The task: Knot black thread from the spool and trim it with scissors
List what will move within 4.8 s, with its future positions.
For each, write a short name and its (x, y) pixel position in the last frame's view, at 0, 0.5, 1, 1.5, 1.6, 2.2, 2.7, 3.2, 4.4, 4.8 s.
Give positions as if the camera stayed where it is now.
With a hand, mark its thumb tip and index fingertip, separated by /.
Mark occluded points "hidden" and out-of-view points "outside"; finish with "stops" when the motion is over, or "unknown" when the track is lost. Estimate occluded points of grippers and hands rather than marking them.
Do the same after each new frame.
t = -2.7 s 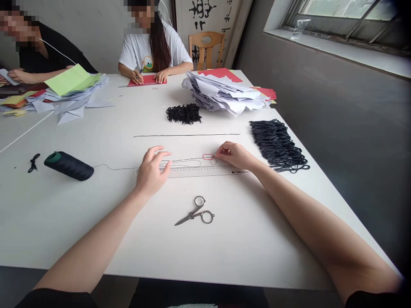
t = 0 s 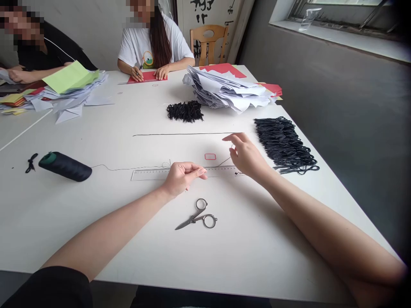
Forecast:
small metal scissors: (197, 217) (197, 217) (197, 217) (197, 217) (197, 217) (197, 217) (195, 218) (194, 224) (212, 192) (219, 190)
looped black cord: (222, 163) (212, 159) (215, 164) (230, 149) (231, 150) (232, 152) (228, 158) stops
left hand: (206, 170)/(205, 174) (208, 172)/(207, 175) (207, 172)/(206, 175) (199, 169)/(201, 164) (196, 164)/(199, 155) (209, 177)/(207, 181) (204, 168)/(205, 175) stops
right hand: (229, 148)/(222, 142) (219, 150)/(219, 154) (217, 157)/(206, 151) (215, 163)/(213, 167) (215, 163)/(213, 167) (209, 171)/(208, 176) (219, 208)/(213, 215) (211, 213)/(208, 221) (219, 203)/(230, 199) (218, 202)/(234, 197)

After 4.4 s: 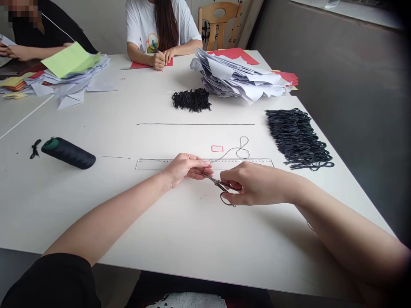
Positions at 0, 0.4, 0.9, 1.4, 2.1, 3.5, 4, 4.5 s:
small metal scissors: (220, 185) (228, 183) (224, 182) (221, 183) (222, 183) (217, 209) stops
long thin black thread: (166, 159) (164, 159) (164, 159) (164, 159) (165, 160) (165, 159) (183, 161) (183, 160)
looped black cord: (238, 151) (238, 150) (238, 150) (238, 149) (238, 150) (238, 150) (228, 155) (230, 152)
left hand: (213, 162)/(211, 167) (213, 161)/(210, 166) (212, 160)/(210, 165) (212, 161)/(210, 167) (213, 161)/(211, 167) (212, 161)/(210, 165) (190, 149)/(189, 133) (84, 150)/(70, 143)
right hand: (227, 196)/(240, 192) (227, 195)/(244, 190) (226, 194)/(241, 191) (225, 194)/(238, 191) (226, 194)/(238, 191) (226, 204)/(227, 205) (234, 151)/(231, 156) (225, 152)/(218, 148)

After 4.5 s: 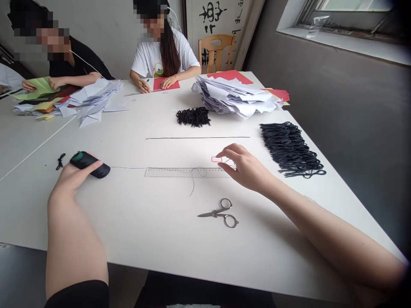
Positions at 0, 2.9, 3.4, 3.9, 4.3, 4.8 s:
spool of black thread: (91, 164) (88, 150) stops
long thin black thread: (186, 169) hidden (175, 184) (153, 176) (138, 174) (138, 174)
looped black cord: (228, 163) (237, 157) stops
left hand: (105, 162)/(94, 156) (86, 138)/(71, 137) (145, 149)/(139, 157) unknown

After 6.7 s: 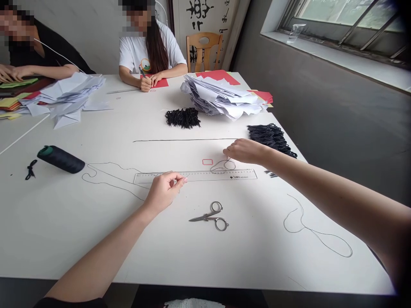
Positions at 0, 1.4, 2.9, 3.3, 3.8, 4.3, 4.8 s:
long thin black thread: (128, 183) (134, 182) stops
looped black cord: (225, 164) (198, 171) stops
left hand: (187, 179)/(185, 186) (196, 164)/(198, 167) (198, 167)/(199, 172) (195, 164)/(197, 168) (197, 167)/(198, 171) (200, 168)/(199, 175) (200, 169)/(200, 175)
right hand: (234, 150)/(232, 158) (197, 166)/(193, 166) (201, 163)/(200, 167) (200, 164)/(197, 167) stops

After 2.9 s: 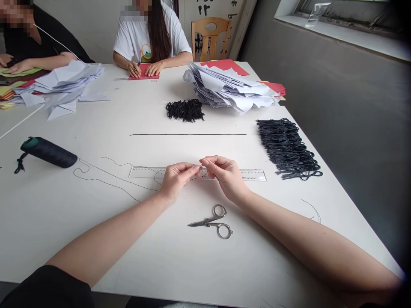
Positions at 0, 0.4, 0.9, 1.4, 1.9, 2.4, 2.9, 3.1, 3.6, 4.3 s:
looped black cord: (202, 172) (200, 173) (200, 173) (200, 173) (200, 173) (200, 173) (200, 174) (199, 174) (199, 174) (212, 170)
left hand: (199, 166)/(200, 171) (196, 163)/(199, 166) (198, 166)/(200, 170) (202, 167)/(201, 175) (202, 168)/(201, 174) (202, 167)/(200, 180) (200, 168)/(200, 176) (200, 168)/(198, 178) (200, 169)/(198, 179) (200, 167)/(196, 175)
right hand: (203, 161)/(202, 165) (201, 163)/(198, 166) (200, 165)/(196, 167) (201, 164)/(200, 169) (201, 163)/(198, 169) (200, 164)/(197, 170) (200, 163)/(199, 175) (199, 164)/(196, 171) (199, 166)/(194, 168) (231, 133)/(238, 144)

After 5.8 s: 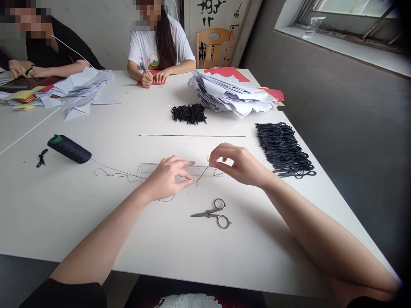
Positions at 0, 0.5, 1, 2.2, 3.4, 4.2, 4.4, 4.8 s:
small metal scissors: (211, 213) (211, 213) (211, 213) (211, 213) (211, 202) (208, 204) (207, 204) (208, 211)
looped black cord: (207, 168) (209, 169) (221, 164) (223, 165) (223, 174) stops
left hand: (195, 179)/(197, 181) (204, 182)/(201, 187) (198, 183)/(194, 186) (204, 184)/(201, 188) (200, 177)/(200, 181) stops
right hand: (211, 165)/(209, 168) (213, 166)/(211, 171) (225, 154)/(222, 159) (226, 154)/(224, 159) (213, 214)/(223, 214) (205, 217)/(222, 218) (205, 217)/(222, 220) (214, 221)/(215, 220)

